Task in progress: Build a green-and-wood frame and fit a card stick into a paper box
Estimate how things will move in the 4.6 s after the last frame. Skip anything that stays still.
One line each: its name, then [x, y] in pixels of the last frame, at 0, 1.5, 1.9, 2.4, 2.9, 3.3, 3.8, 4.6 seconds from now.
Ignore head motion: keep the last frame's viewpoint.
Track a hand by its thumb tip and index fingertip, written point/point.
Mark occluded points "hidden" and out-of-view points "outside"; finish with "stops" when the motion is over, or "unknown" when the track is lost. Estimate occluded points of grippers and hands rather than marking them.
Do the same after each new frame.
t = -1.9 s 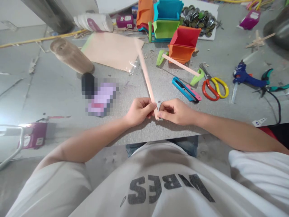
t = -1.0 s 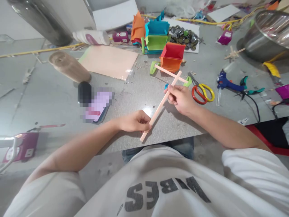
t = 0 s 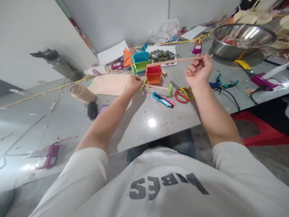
long pale wooden stick: [180, 60] [161, 126] [155, 126] [151, 122] [153, 120] [153, 119] [155, 119] [156, 119]
frame with green triangular ends and wooden rail: [157, 87] [141, 128] [141, 129] [142, 127] [145, 126] stops
left hand: [142, 84]/[140, 80] [127, 125]/[125, 117] [127, 125]/[125, 116] [128, 126]/[126, 116] [129, 117]/[130, 113] [129, 118]/[132, 112] [130, 118]/[132, 112] [131, 118]/[134, 114]
right hand: [201, 44]/[192, 63] [171, 132]/[171, 135] [168, 131]/[169, 132] [165, 128]/[163, 130] [166, 127]/[164, 127] [168, 127]/[166, 127] [170, 126]/[168, 126] [184, 97]/[185, 92]

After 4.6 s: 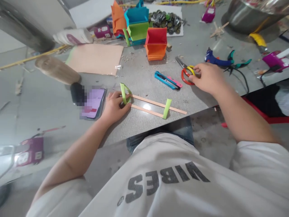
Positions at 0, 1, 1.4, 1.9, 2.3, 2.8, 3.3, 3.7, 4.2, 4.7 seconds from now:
long pale wooden stick: [157, 104] [162, 113] [162, 112] [163, 113] [164, 115] [164, 116] [166, 118] [169, 118] [166, 118] [159, 116]
frame with green triangular ends and wooden rail: [146, 111] [152, 121] [153, 119] [151, 118] [152, 124] [152, 125] [148, 129] [146, 130] [143, 132] [139, 131]
scissors with red and yellow handles: [187, 71] [197, 141] [191, 145] [191, 142] [191, 142] [191, 143] [188, 137] [189, 134] [185, 134] [176, 132]
left hand: [129, 104]/[131, 99] [133, 118]/[134, 111] [133, 113]/[130, 112] [134, 109]/[129, 102] [134, 113]/[133, 107] [133, 111]/[131, 109] [134, 110]/[131, 108] [131, 112]/[126, 110] [126, 113]/[121, 109] [121, 115]/[117, 112]
right hand: [188, 78]/[190, 72] [188, 149]/[188, 134] [181, 149]/[181, 136] [181, 149]/[182, 136] [181, 149]/[182, 135] [180, 147]/[182, 135] [174, 140]/[180, 127] [172, 134]/[180, 125] [168, 135]/[174, 122] [166, 134]/[167, 121]

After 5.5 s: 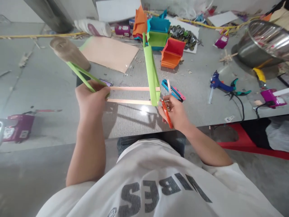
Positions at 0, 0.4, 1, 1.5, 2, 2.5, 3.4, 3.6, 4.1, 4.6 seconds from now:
long pale wooden stick: [133, 89] [138, 90] [140, 93] [149, 82] [149, 85] stops
frame with green triangular ends and wooden rail: [130, 102] [135, 102] [139, 107] [152, 91] [152, 97] stops
scissors with red and yellow handles: [165, 110] [176, 85] [172, 72] stops
left hand: [108, 90]/[105, 86] [116, 84]/[113, 79] [122, 86]/[118, 83] [128, 87]/[124, 81] [128, 87]/[122, 89] [131, 86]/[120, 89] [132, 88]/[127, 89] [130, 90]/[126, 88] [127, 88]/[124, 89] [126, 90]/[124, 87]
right hand: [151, 107]/[160, 103] [170, 91]/[169, 83] [169, 96]/[164, 87] [163, 80]/[170, 84] [164, 84]/[170, 85] [164, 84]/[168, 83] [163, 82]/[169, 82] [163, 82]/[169, 83] stops

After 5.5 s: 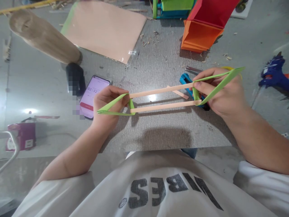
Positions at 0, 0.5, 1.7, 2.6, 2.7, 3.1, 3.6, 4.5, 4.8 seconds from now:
long pale wooden stick: [161, 90] [162, 92] [156, 110] [156, 111] [156, 110] [158, 107] [153, 108] [153, 111] [153, 111]
frame with green triangular ends and wooden rail: [164, 107] [165, 108] [157, 123] [157, 123] [157, 122] [158, 119] [154, 119] [154, 123] [154, 123]
short wooden stick offcut: [178, 92] [178, 92] [178, 92] [178, 92] [178, 92] [178, 92] [178, 92] [208, 61] [217, 65]
left hand: [136, 96]/[126, 95] [137, 97]/[127, 96] [127, 113]/[126, 115] [126, 113]/[126, 118] [126, 113]/[126, 118] [125, 108]/[127, 112] [121, 112]/[124, 115] [121, 114]/[124, 117] [122, 115]/[125, 118]
right hand: [187, 82]/[193, 83] [186, 87]/[193, 85] [178, 108]/[182, 111] [181, 108]/[189, 113] [179, 108]/[188, 112] [185, 103]/[184, 106] [231, 78]/[225, 88] [204, 70]/[203, 73] [250, 49]/[241, 53]

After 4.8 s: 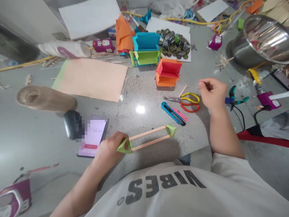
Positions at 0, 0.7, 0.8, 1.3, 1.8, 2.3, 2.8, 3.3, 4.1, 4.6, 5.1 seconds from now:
blue hot glue gun: [228, 100] [228, 100] [228, 100] [215, 91] [220, 97] [192, 131] [185, 130] [186, 128] [187, 129] [210, 112] [213, 88]
left hand: [123, 144]/[125, 145] [125, 141]/[126, 143] [125, 141]/[126, 143] [127, 139]/[126, 142] [127, 141]/[127, 141] stops
right hand: [197, 83]/[194, 84] [180, 116]/[184, 118] [191, 106]/[191, 109] [212, 96]/[214, 86] [214, 104]/[217, 103] [192, 143]/[191, 130] [185, 140]/[187, 129] [184, 138]/[189, 129] [184, 138]/[189, 128] [205, 119]/[206, 114] [212, 96]/[213, 91]

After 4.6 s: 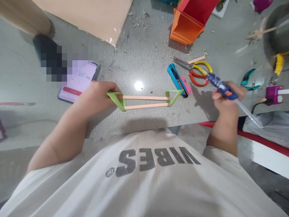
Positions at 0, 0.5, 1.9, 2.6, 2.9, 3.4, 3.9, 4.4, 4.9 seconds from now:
blue hot glue gun: [221, 86] [232, 65] [230, 67] stops
right hand: [212, 93]/[212, 92] [225, 76]/[228, 72] [169, 94]/[169, 100] [167, 93]/[168, 96] stops

